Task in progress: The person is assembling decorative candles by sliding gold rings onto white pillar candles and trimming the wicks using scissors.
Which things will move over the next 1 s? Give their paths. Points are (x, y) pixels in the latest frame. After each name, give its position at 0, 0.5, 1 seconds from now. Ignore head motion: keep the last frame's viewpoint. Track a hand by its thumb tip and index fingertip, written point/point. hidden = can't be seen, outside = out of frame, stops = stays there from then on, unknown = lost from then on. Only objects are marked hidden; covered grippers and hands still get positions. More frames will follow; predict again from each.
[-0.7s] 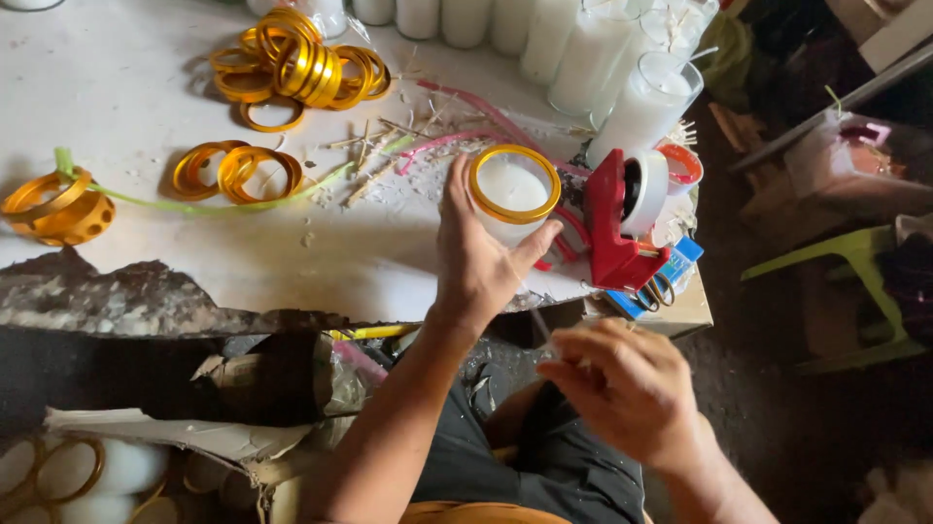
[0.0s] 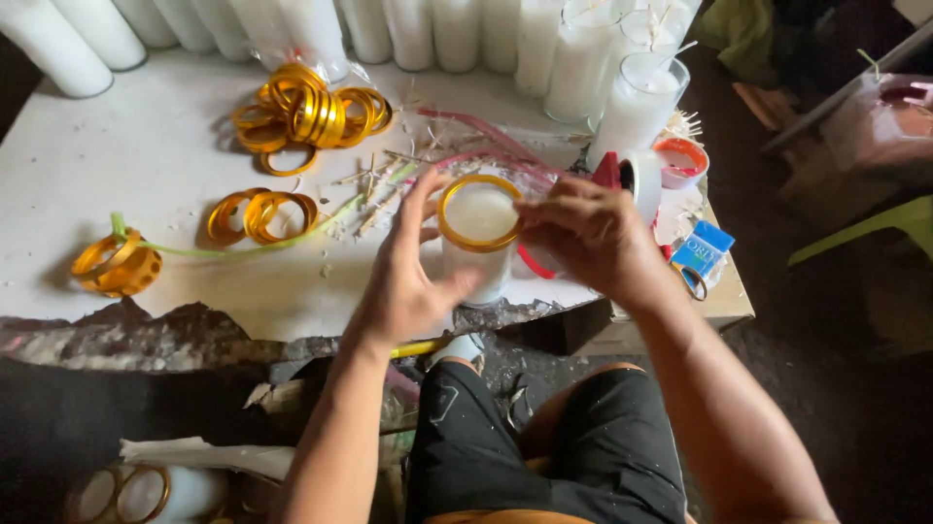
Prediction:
strip of clear tape: (513, 213) (533, 247) hidden
left hand: (496, 278)/(441, 167) (509, 269)/(459, 173) (475, 278)/(445, 156)
right hand: (516, 231)/(510, 214) (547, 245)/(547, 239) (523, 221)/(519, 179)

